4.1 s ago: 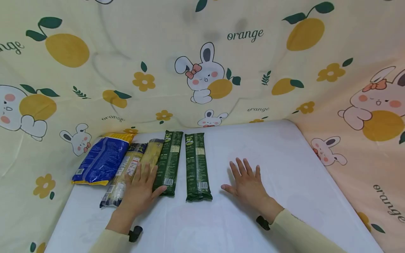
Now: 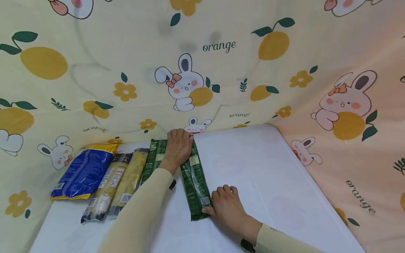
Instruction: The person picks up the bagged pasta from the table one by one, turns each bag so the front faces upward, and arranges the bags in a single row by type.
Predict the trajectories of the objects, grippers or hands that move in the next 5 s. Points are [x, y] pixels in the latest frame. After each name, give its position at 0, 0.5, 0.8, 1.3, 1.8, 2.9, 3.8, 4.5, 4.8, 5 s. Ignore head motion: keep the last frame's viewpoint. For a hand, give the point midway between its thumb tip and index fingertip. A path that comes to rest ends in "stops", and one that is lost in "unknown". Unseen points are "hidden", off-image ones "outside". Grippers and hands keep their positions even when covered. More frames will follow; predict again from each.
green Olivoilà spaghetti bag: [194, 179] [196, 174] [200, 170] [203, 171] [198, 173] [203, 175] [215, 179] [215, 174] [224, 169] [232, 165]
left hand: [193, 137] [192, 131] [193, 128] [203, 130] [198, 133] [189, 138] [212, 170] [202, 169] [168, 167] [155, 169]
right hand: [214, 207] [213, 201] [217, 197] [217, 199] [205, 205] [216, 194] [219, 184] [215, 181] [226, 174] [235, 170]

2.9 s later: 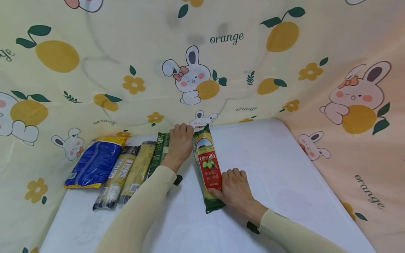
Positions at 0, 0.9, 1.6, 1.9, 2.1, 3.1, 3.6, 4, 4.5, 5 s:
green Olivoilà spaghetti bag: [209, 168] [221, 173] [221, 168] [230, 163] [238, 159] [262, 154] [261, 155] [262, 154] stops
green Olivoilà spaghetti bag: [158, 159] [158, 159] [158, 159] [160, 164] [159, 164] [162, 163] [173, 166] [192, 173] [194, 176] [196, 176]
left hand: [195, 132] [218, 163] [208, 163] [175, 160] [163, 162] [171, 163] [187, 166] [208, 175] [206, 179] [195, 158]
right hand: [221, 186] [225, 178] [221, 174] [231, 168] [241, 164] [265, 159] [264, 159] [254, 167] [219, 193] [216, 201]

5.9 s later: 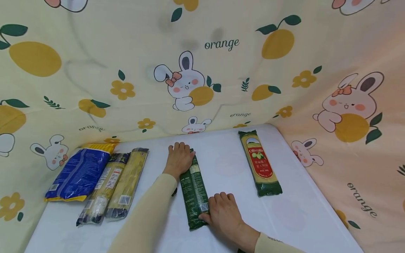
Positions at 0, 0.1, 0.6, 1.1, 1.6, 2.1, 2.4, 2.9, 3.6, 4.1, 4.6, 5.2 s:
green Olivoilà spaghetti bag: [194, 190] [194, 190] [193, 186] [190, 175] [193, 170] [194, 170] [194, 171] [192, 177] [186, 174] [192, 176] [199, 182] [199, 187]
left hand: [194, 152] [194, 151] [192, 146] [188, 132] [194, 130] [198, 132] [200, 135] [194, 137] [181, 138] [179, 138] [185, 143] [186, 153]
right hand: [210, 212] [210, 212] [210, 211] [209, 201] [208, 199] [207, 201] [207, 202] [202, 206] [192, 195] [204, 197] [210, 201] [211, 200]

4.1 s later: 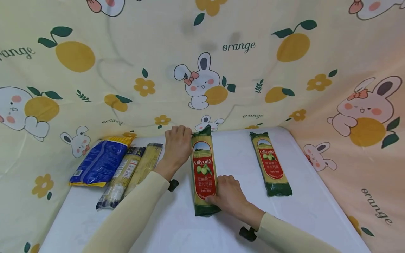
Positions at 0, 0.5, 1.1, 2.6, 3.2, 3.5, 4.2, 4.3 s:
green Olivoilà spaghetti bag: [204, 171] [210, 178] [210, 183] [215, 174] [219, 170] [224, 168] [235, 165] [237, 164]
left hand: [194, 134] [199, 140] [199, 150] [215, 174] [216, 176] [221, 177] [233, 174] [234, 174]
right hand: [214, 193] [220, 197] [221, 196] [215, 182] [220, 179] [225, 176] [237, 173] [238, 173]

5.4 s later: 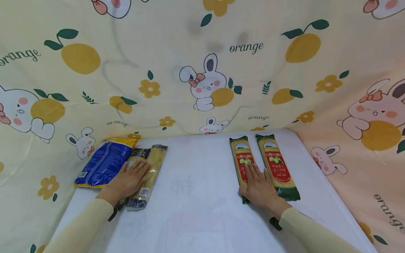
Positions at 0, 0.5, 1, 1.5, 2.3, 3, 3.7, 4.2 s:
clear La Sicilia spaghetti bag: [147, 177] [157, 174] [184, 174] [195, 185] [195, 186] [197, 187] [197, 186] [200, 178]
left hand: [152, 170] [163, 166] [192, 166] [199, 179] [196, 171] [198, 154] [198, 150] [203, 139]

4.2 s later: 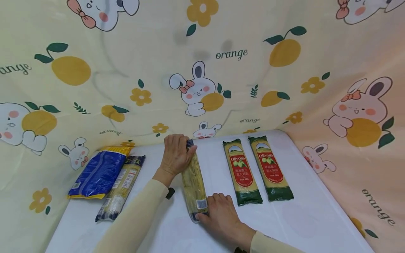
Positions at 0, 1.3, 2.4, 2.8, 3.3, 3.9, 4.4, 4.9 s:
clear La Sicilia spaghetti bag: [193, 181] [192, 177] [196, 190] [197, 190] [198, 193] [198, 193] [199, 192] [212, 176]
left hand: [195, 143] [190, 140] [186, 151] [187, 152] [188, 154] [201, 181] [201, 190] [215, 175]
right hand: [207, 211] [206, 196] [207, 208] [208, 209] [210, 208] [207, 206] [208, 203] [222, 187]

